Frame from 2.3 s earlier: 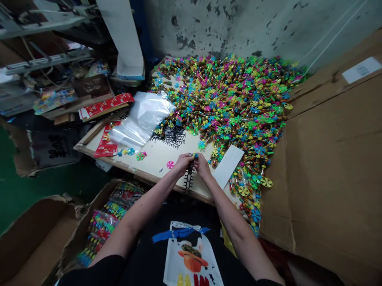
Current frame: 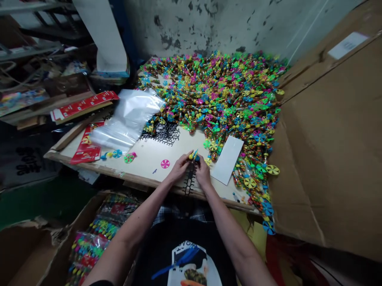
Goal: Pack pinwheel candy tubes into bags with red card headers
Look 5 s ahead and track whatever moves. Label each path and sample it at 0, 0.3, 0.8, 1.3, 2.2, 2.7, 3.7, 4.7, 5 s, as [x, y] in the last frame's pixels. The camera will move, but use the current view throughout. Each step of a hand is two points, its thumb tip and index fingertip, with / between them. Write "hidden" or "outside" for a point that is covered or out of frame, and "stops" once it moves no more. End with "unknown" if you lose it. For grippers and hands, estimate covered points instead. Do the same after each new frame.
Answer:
black plastic holder rack: [190, 176] [192, 177] [191, 176] [190, 169] [197, 172] stops
yellow-capped pinwheel candy tube: [191, 156] [192, 160] [192, 160] [189, 148] [192, 150] hidden hidden hidden hidden
green pinwheel candy tube: hidden hidden [211, 132] [199, 148] stops
green pinwheel candy tube: hidden hidden hidden hidden hidden hidden [188, 146] [195, 148] [195, 148]
left hand: [189, 162]/[195, 152] [188, 162]/[192, 152] [186, 166]/[193, 156] [185, 152]/[185, 144] [202, 153]/[197, 157] [198, 151]/[196, 157] [191, 146]/[192, 145] [189, 152]/[192, 148] [188, 132]/[192, 132]
right hand: [195, 165]/[192, 155] [209, 160]/[205, 149] [211, 137]/[206, 138] [199, 155]/[199, 152] [200, 157]/[197, 153] [202, 159]/[198, 152] [201, 158]/[199, 152] [213, 154]/[207, 150] [212, 150]/[207, 152]

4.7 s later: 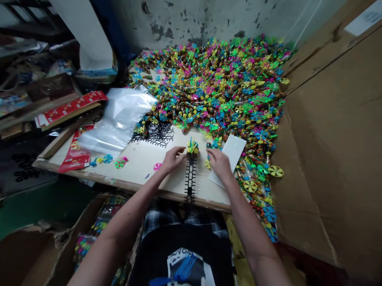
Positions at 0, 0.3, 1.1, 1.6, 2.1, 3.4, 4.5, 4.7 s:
pink-capped pinwheel candy tube: hidden [184, 128] [183, 156] [185, 154] [188, 154] stops
yellow pinwheel candy tube: [208, 162] [206, 159] [201, 158] [198, 157] [198, 155] [197, 153] hidden hidden
blue pinwheel candy tube: hidden hidden hidden hidden hidden [213, 145] [213, 149] [214, 159]
blue pinwheel gold candy tube: hidden hidden hidden hidden hidden [159, 102] [155, 171] [144, 181]
left hand: [183, 154]/[186, 150] [182, 132]/[186, 132] [185, 162]/[184, 159] [184, 158]/[188, 153] [188, 159]/[188, 155] [163, 118]/[166, 116] [160, 146]/[158, 140] [159, 160]/[158, 163]
right hand: [209, 155]/[202, 150] [208, 150]/[203, 152] [199, 163]/[200, 159] [196, 162]/[196, 159] [198, 161]/[196, 158] [213, 149]/[213, 145] [212, 153]/[213, 148] [214, 163]/[213, 159]

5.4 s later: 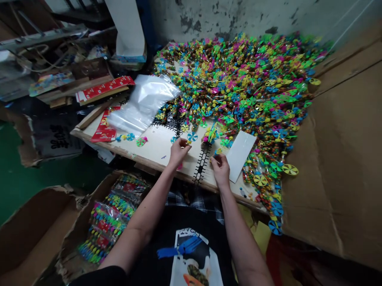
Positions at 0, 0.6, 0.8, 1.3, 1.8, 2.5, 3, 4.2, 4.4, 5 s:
black plastic holder rack: [202, 161] [202, 161] [203, 158] [204, 160] [199, 159] [199, 159] [201, 160] [210, 161] stops
yellow-capped pinwheel candy tube: [187, 141] [198, 146] [201, 144] [205, 145] [197, 143] [197, 143] hidden hidden hidden hidden
blue pinwheel candy tube: [218, 156] [213, 151] [217, 149] [213, 148] [203, 143] [203, 143] hidden hidden hidden hidden
blue pinwheel gold candy tube: [175, 144] [175, 144] [175, 144] [175, 144] [175, 144] [170, 133] [193, 144] [207, 151] stops
green pinwheel candy tube: hidden hidden hidden hidden hidden [226, 130] [207, 151] [213, 150] stops
green-capped yellow pinwheel candy tube: hidden hidden hidden hidden hidden hidden hidden hidden [199, 118] [195, 132]
pink-capped pinwheel candy tube: hidden hidden hidden hidden hidden hidden hidden hidden [227, 128] [225, 149]
left hand: [190, 147]/[187, 144] [197, 151]/[200, 148] [198, 150]/[201, 145] [202, 152]/[206, 147] [192, 148]/[196, 144] [171, 141]/[170, 139] [194, 150]/[194, 145] [191, 131]/[195, 130] [196, 120]/[200, 122] [194, 132]/[194, 132]
right hand: [211, 158]/[213, 157] [210, 154]/[211, 152] [211, 151]/[214, 152] [209, 154]/[208, 149] [207, 155]/[208, 149] [227, 133]/[224, 132] [206, 157]/[204, 152] [230, 142]/[222, 139] [228, 133]/[225, 133] [221, 151]/[220, 150]

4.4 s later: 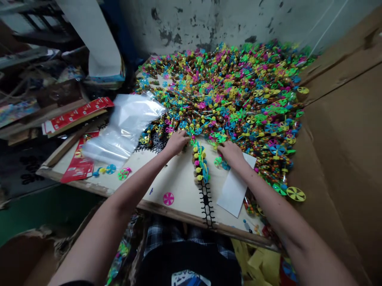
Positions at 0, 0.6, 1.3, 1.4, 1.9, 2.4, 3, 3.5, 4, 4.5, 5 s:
black plastic holder rack: [205, 193] [205, 193] [205, 193] [202, 191] [201, 193] [201, 191] [193, 188] stops
white card: [236, 184] [236, 184] [236, 184] [236, 184] [236, 184] [236, 184] [234, 194] [239, 189] stops
green-capped yellow pinwheel candy tube: [187, 138] [184, 156] [188, 180] [194, 185] [195, 185] [196, 185] [190, 182] stops
pink-capped pinwheel candy tube: [219, 146] [220, 178] [213, 189] [211, 189] [209, 188] [206, 187] [198, 185] stops
green pinwheel candy tube: hidden hidden hidden hidden hidden hidden hidden hidden [192, 131] [170, 161] [180, 163]
blue pinwheel candy tube: hidden hidden hidden hidden hidden hidden hidden hidden hidden [200, 119] [226, 158]
left hand: [184, 140]/[189, 141] [183, 156]/[183, 156] [190, 186]/[186, 184] [194, 191]/[191, 189] [193, 193]/[195, 188] [196, 191]/[197, 188] [187, 188]/[192, 184] [184, 131]/[189, 128] [185, 134]/[194, 134] [178, 163]/[176, 165] [182, 170]/[183, 165]
right hand: [221, 151]/[218, 152] [215, 179]/[214, 176] [210, 192]/[208, 186] [208, 193]/[206, 186] [207, 193]/[205, 186] [205, 194]/[202, 188] [223, 191]/[222, 181] [228, 138]/[222, 131] [200, 126]/[195, 126] [199, 125]/[197, 125] [221, 157]/[224, 158]

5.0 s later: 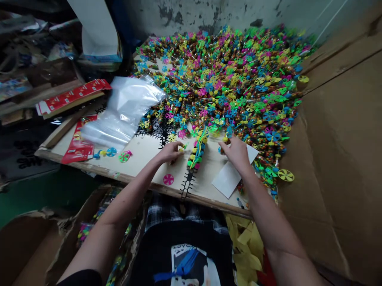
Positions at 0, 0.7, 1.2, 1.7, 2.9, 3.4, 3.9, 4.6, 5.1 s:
green pinwheel candy tube: [180, 148] [176, 153] [180, 169] [181, 172] [194, 171] [191, 169] [194, 170] stops
blue pinwheel candy tube: [224, 143] [222, 156] [207, 179] [198, 176] [202, 173] stops
left hand: [182, 154]/[183, 150] [178, 158]/[178, 158] [185, 176]/[185, 171] [187, 176]/[184, 173] [192, 175]/[194, 173] [190, 178]/[193, 174] [193, 175]/[194, 173] [181, 134]/[184, 134] [207, 115]/[203, 116]
right hand: [220, 142]/[222, 144] [214, 163]/[215, 161] [199, 180]/[198, 175] [195, 181]/[195, 175] [200, 180]/[197, 172] [200, 179]/[197, 171] [199, 180]/[196, 171] [227, 129]/[219, 125] [220, 119]/[213, 119]

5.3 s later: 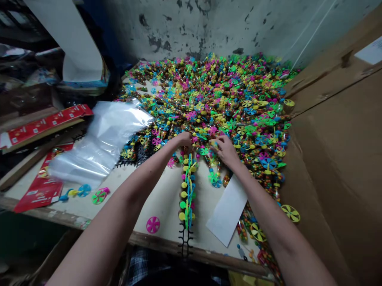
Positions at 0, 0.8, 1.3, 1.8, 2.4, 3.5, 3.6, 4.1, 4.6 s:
pink pinwheel candy tube: hidden [197, 141] [167, 177] [170, 198] [177, 214] [183, 215] [183, 216] [183, 221] [183, 221]
yellow pinwheel candy tube: [214, 144] [215, 197] [208, 215] [200, 220] [195, 223] [193, 218] [193, 217] [193, 222] [193, 222]
green pinwheel candy tube: hidden hidden hidden hidden hidden hidden hidden [206, 160] [214, 167]
left hand: [189, 149]/[190, 146] [199, 139]/[196, 140] [168, 169]/[162, 173] [168, 211]/[165, 209] [180, 236]/[174, 229] [182, 234]/[181, 229] [176, 232]/[177, 225] [167, 146]/[175, 147] [181, 146]/[185, 148]
right hand: [212, 146]/[209, 142] [209, 207]/[208, 200] [202, 224]/[201, 217] [195, 238]/[195, 228] [192, 237]/[191, 228] [192, 234]/[189, 224] [197, 231]/[193, 220] [206, 164]/[201, 161] [219, 171]/[213, 164]

